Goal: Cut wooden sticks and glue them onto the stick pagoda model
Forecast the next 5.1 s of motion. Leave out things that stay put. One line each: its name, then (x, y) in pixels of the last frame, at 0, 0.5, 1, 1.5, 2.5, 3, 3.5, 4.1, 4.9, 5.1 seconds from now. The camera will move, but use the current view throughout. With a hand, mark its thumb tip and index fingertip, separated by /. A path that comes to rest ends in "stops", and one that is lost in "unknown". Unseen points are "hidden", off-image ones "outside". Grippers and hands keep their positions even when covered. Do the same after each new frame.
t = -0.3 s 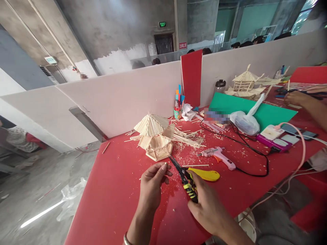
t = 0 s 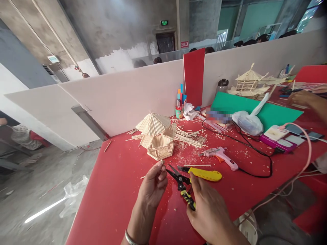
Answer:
yellow and black snips: (184, 186) (180, 187) (195, 180) (185, 186) (184, 183) (186, 184) (186, 185) (185, 185) (187, 185) (188, 186)
short wooden stick piece: (162, 163) (160, 162) (163, 160) (163, 161) (168, 169) (168, 170) (170, 168) (167, 170) stops
left hand: (163, 163)/(161, 166) (160, 163)/(158, 167) (164, 163)/(161, 161) (163, 162)/(161, 163) (173, 170)/(171, 171) (174, 171)/(170, 172) (173, 170)/(170, 173) (173, 171)/(170, 173) stops
right hand: (193, 205)/(191, 173) (188, 206)/(184, 176) (194, 178)/(181, 177) (182, 196)/(181, 171) (194, 198)/(187, 167) (195, 201)/(185, 171) (192, 197)/(183, 173) (195, 199)/(185, 168) (195, 197)/(186, 168) (197, 197)/(186, 169)

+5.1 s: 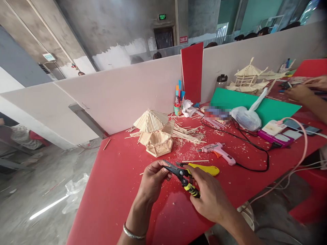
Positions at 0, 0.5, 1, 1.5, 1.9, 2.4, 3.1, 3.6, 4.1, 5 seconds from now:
yellow and black snips: (186, 181) (186, 181) (183, 179) (183, 180) (184, 181) (183, 185) (180, 194) stops
short wooden stick piece: (166, 165) (164, 165) (164, 163) (165, 164) (167, 164) (162, 160) (171, 165) (167, 164) (152, 151) (148, 146)
left hand: (172, 168)/(169, 169) (171, 167)/(169, 169) (167, 165)/(164, 163) (168, 167)/(165, 165) (169, 166)/(165, 165) (163, 162)/(160, 162) (170, 166)/(169, 168) (167, 165)/(166, 162) (152, 154)/(154, 156) (149, 148)/(149, 156)
right hand: (195, 191)/(184, 165) (194, 190)/(183, 168) (190, 190)/(184, 163) (190, 193)/(180, 166) (189, 192)/(180, 171) (188, 193)/(188, 170) (177, 166)/(173, 164) (171, 165)/(169, 169) (157, 150)/(153, 150) (151, 147)/(150, 146)

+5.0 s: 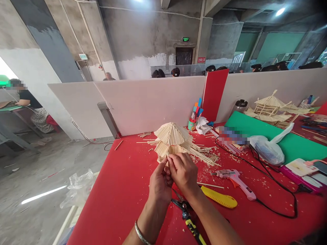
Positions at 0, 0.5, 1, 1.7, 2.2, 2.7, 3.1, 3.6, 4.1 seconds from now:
yellow and black snips: (189, 217) (189, 217) (189, 217) (189, 217) (189, 217) (189, 217) (189, 217) (191, 218) (220, 194)
short wooden stick piece: (168, 157) (168, 157) (167, 158) (185, 175) (201, 187) (203, 189) (201, 189) (192, 181) (188, 177)
left hand: (168, 159)/(167, 167) (168, 159)/(167, 168) (168, 160)/(167, 167) (186, 172)/(185, 177) (204, 191)/(199, 194) (208, 194)/(203, 197) (205, 193)/(202, 198) (196, 183)/(193, 188) (191, 179)/(188, 183)
right hand: (171, 158)/(169, 157) (171, 158)/(169, 154) (171, 158)/(168, 154) (192, 176)/(186, 177) (208, 189)/(200, 184) (207, 194)/(201, 191) (207, 195)/(200, 185) (195, 237)/(194, 202) (238, 202)/(214, 196)

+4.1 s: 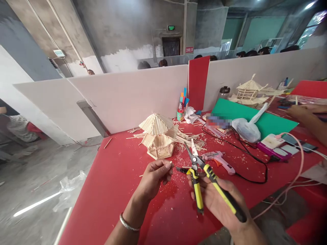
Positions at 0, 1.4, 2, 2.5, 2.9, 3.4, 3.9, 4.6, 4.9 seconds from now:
yellow and black snips: (201, 174) (206, 179) (206, 173) (197, 177) (188, 178) (181, 178) (180, 178) stops
short wooden stick piece: (171, 163) (189, 182) (188, 172) (177, 167) (169, 159) (168, 158) (168, 161) stops
left hand: (172, 164)/(171, 169) (191, 183)/(187, 192) (192, 175)/(190, 176) (179, 165)/(176, 167) (172, 161)/(170, 162) (170, 160)/(168, 162) (172, 163)/(169, 164) (169, 164)/(174, 169) (169, 164)/(174, 170)
right hand: (213, 177)/(194, 176) (192, 180)/(192, 175) (192, 170)/(192, 163) (184, 176)/(185, 168) (179, 182)/(182, 166) (178, 187)/(181, 167) (182, 189)/(183, 168) (182, 191)/(183, 170) (181, 194)/(181, 173)

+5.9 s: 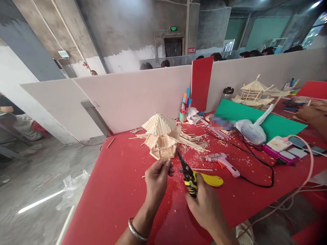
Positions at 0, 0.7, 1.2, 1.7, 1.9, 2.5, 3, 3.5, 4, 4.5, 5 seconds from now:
yellow and black snips: (190, 180) (181, 192) stops
short wooden stick piece: (169, 159) (168, 158) (180, 165) (181, 166) (180, 164) (180, 165) (179, 166) (173, 163) (163, 156) (161, 156) (158, 154)
left hand: (171, 162)/(173, 165) (171, 160)/(173, 162) (183, 167)/(185, 174) (184, 168)/(186, 177) (183, 167)/(185, 174) (182, 166)/(183, 174) (180, 166)/(180, 173) (176, 164)/(174, 169) (165, 156)/(163, 160) (161, 155)/(160, 163) (158, 154)/(158, 163)
right hand: (191, 192)/(189, 184) (183, 194)/(185, 179) (183, 164)/(180, 164) (184, 165)/(181, 167) (185, 167)/(179, 164) (185, 169)/(180, 163) (185, 170)/(181, 166) (205, 165)/(201, 159) (195, 165)/(192, 162) (166, 159)/(162, 156) (162, 156)/(159, 156)

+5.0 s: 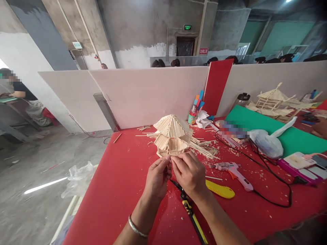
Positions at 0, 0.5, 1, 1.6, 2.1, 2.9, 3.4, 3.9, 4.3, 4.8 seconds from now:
short wooden stick piece: (170, 157) (169, 157) (169, 155) (167, 150) (167, 149) (167, 149) (167, 149) (167, 149) (167, 151) (175, 160)
left hand: (171, 156)/(169, 165) (169, 156)/(168, 165) (170, 159)/(171, 159) (168, 161)/(169, 152) (169, 162)/(167, 151) (169, 163)/(168, 152) (169, 163)/(168, 151) (169, 162)/(168, 151) (168, 160)/(169, 155) (177, 161)/(174, 174)
right hand: (175, 159)/(171, 158) (174, 159)/(169, 155) (173, 158)/(170, 155) (171, 152)/(169, 153) (171, 150)/(169, 149) (172, 152)/(169, 149) (172, 151)/(168, 149) (171, 151)/(167, 147) (172, 154)/(167, 150) (182, 167)/(176, 160)

